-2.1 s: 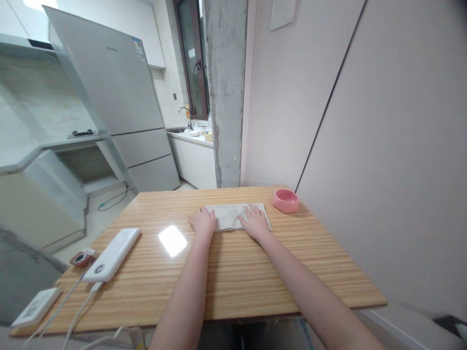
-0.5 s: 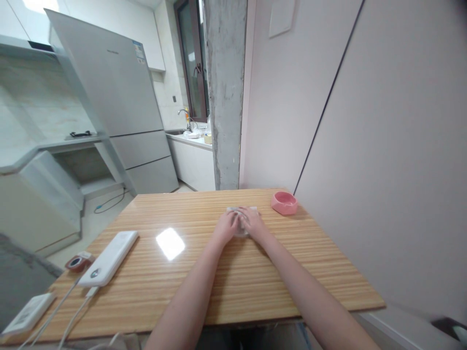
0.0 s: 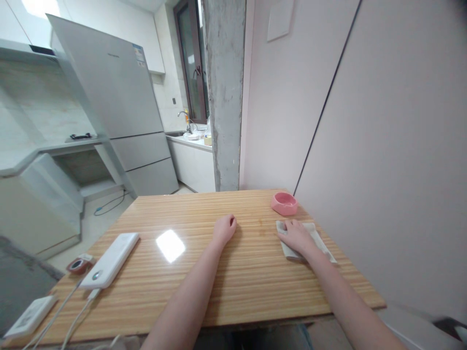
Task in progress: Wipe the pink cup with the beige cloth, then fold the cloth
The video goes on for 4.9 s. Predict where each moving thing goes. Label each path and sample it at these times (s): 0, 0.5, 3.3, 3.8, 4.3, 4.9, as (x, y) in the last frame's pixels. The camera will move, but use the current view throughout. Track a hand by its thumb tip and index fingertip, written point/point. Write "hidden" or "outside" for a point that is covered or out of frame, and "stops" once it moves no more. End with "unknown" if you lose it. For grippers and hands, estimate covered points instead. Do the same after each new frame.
beige cloth: (306, 241) (304, 240) (263, 247) (206, 240) (151, 247) (154, 247)
pink cup: (285, 203) (285, 203) (163, 209) (165, 212) stops
right hand: (278, 233)/(282, 229) (225, 215)/(222, 215) (248, 226)/(244, 224) (241, 210)/(241, 210) (237, 216)/(237, 217) (239, 214)/(238, 208)

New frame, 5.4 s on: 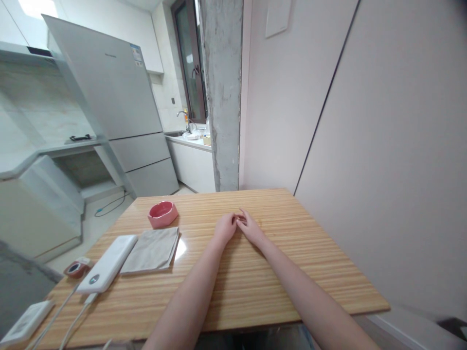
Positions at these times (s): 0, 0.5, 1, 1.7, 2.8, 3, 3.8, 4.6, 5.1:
beige cloth: (153, 249) (153, 249) (153, 249) (153, 249) (235, 221) (258, 203) (240, 208) (240, 211) (234, 219)
pink cup: (163, 214) (164, 211) (226, 207) (232, 215) (232, 215) (233, 215) (231, 205) (229, 206) (224, 208)
left hand: (234, 218)/(237, 219) (170, 217)/(163, 214) (231, 217)/(228, 217) (209, 214)/(208, 205) (228, 208)/(225, 203) (219, 207)/(217, 206) (229, 211)/(221, 203) (233, 211)/(223, 204) (227, 212)/(221, 208)
right hand: (237, 220)/(235, 209) (241, 216)/(241, 210) (239, 215)/(242, 207) (240, 216)/(240, 208) (237, 216)/(234, 210) (261, 201)/(258, 198) (231, 221)/(231, 218) stops

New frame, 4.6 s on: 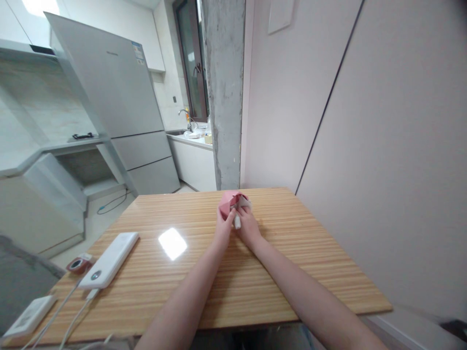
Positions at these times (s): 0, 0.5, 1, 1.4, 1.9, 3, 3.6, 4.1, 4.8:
beige cloth: (241, 209) (235, 217) (231, 220) (230, 219) (232, 217) (238, 218) (236, 218) (235, 220) (231, 219)
left hand: (234, 209)/(225, 202) (228, 211)/(222, 207) (223, 211)/(218, 205) (225, 210)/(218, 203) (228, 208)/(220, 206) unknown

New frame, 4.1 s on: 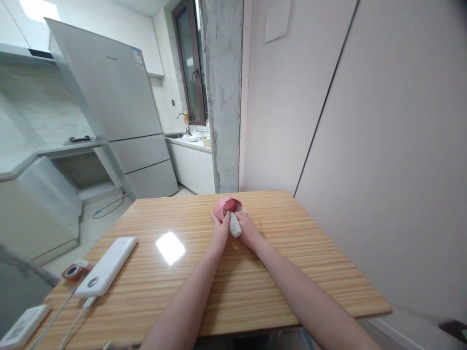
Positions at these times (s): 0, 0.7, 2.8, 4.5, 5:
beige cloth: (235, 224) (230, 223) (238, 210) (238, 218) (230, 221)
right hand: (232, 224)/(227, 219) (229, 224)/(223, 219) (246, 217)/(237, 203) (229, 225)/(230, 222) (223, 227)/(224, 220)

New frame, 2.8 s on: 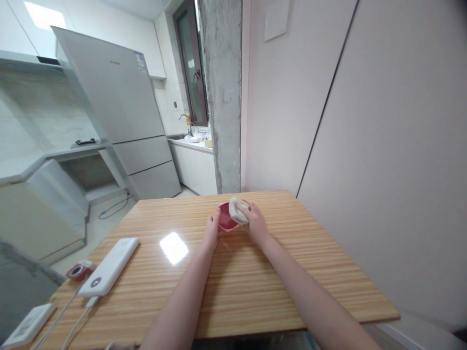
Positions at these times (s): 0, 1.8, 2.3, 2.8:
beige cloth: (239, 211) (239, 218) (230, 222) (232, 217)
right hand: (247, 217)/(238, 203) (230, 226)/(230, 223) (224, 228)/(224, 221) (227, 225)/(225, 218)

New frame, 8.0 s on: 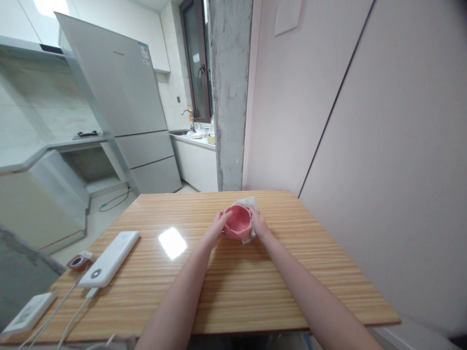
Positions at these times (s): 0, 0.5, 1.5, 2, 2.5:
beige cloth: (250, 211) (252, 208) (253, 209) (245, 221) (244, 222)
pink cup: (238, 222) (239, 219) (237, 216) (232, 214) (232, 213)
left hand: (230, 210)/(231, 213) (231, 210)/(229, 211) (227, 208)/(230, 210) (220, 205)/(221, 208) (221, 205)/(221, 208)

